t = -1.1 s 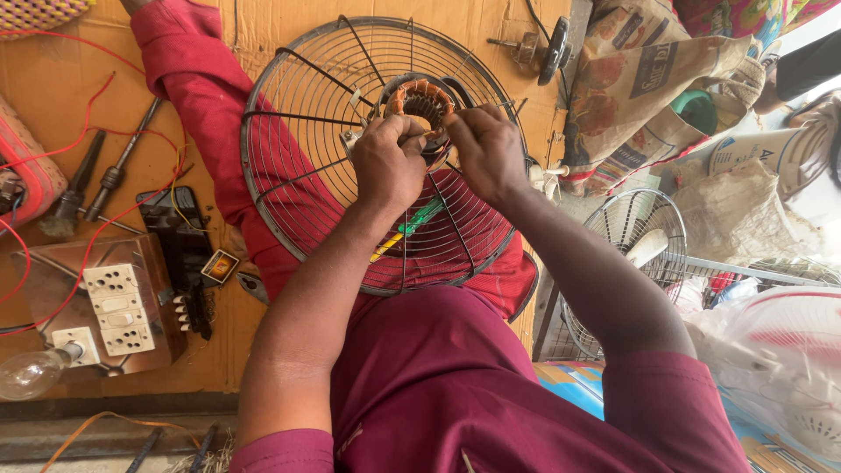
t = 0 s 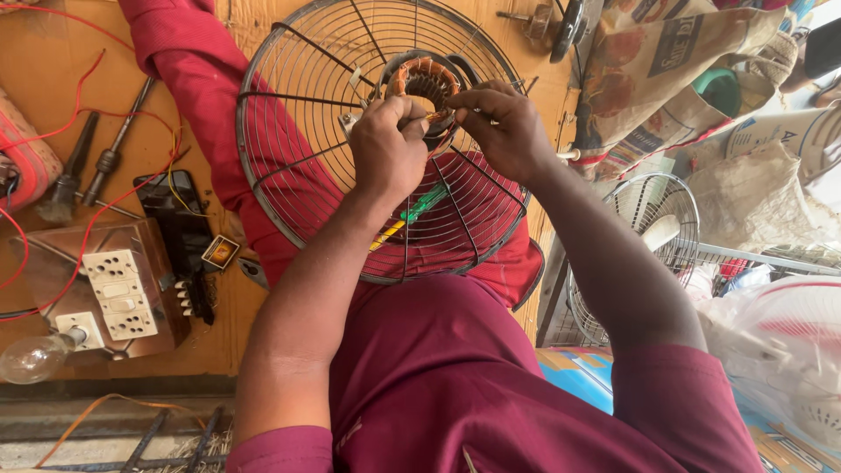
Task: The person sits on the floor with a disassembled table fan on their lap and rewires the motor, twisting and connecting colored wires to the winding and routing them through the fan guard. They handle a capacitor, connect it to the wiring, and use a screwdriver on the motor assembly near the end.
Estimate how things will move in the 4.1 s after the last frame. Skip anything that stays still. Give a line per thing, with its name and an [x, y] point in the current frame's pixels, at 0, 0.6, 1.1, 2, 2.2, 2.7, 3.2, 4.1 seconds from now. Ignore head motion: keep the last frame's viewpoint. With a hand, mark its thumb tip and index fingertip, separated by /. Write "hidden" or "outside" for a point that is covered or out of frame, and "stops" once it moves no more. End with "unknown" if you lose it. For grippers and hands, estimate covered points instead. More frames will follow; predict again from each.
wire fan guard with copper-wound motor: [394, 131] [391, 130] [392, 122] [392, 119] [391, 114] [399, 114] [404, 125] [404, 125]
blue, yellow and red motor lead wires: [438, 116] [432, 115] [431, 112] [426, 112] [427, 108] [426, 111] [404, 156] [442, 171]
left hand: [423, 123]/[422, 116] [425, 118]/[423, 115] [428, 120]/[425, 113] [411, 118]/[417, 98] [411, 114]/[414, 90] [414, 115]/[416, 93] [385, 177]/[377, 163] [440, 204]/[436, 199]
right hand: [460, 113]/[454, 101] [445, 117]/[440, 107] [443, 107]/[443, 100] [447, 108]/[427, 98] [445, 106]/[427, 97] [444, 111]/[430, 98] [477, 123]/[475, 112] [444, 235]/[444, 212]

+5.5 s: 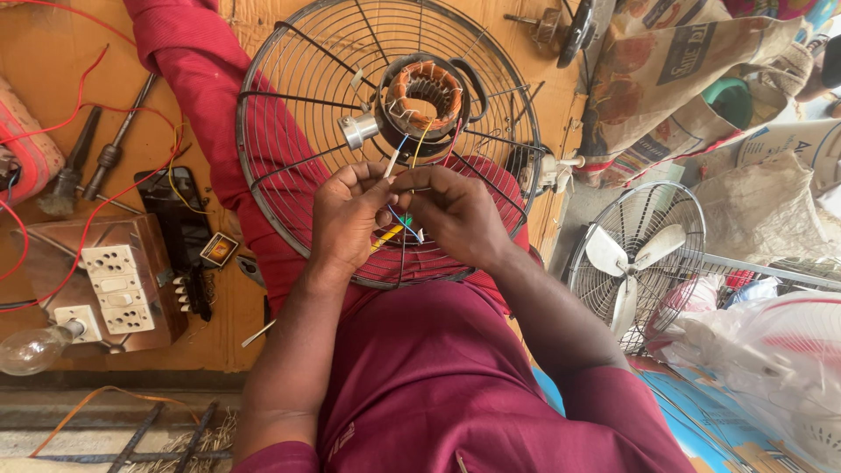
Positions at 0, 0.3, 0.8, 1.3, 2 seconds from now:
blue, yellow and red motor lead wires: [415, 160] [414, 157] [417, 138] stops
white insulating sleeve: [392, 163] [396, 165] [415, 163] [412, 167] [409, 158]
left hand: [387, 180]/[386, 171] [395, 182]/[392, 185] [418, 185]/[413, 181] [418, 189]/[413, 185] [407, 179]/[408, 178]
right hand: [407, 202]/[397, 187] [416, 177]/[408, 169] [434, 121]/[419, 147] [422, 129]/[414, 147] [415, 126]/[410, 145]

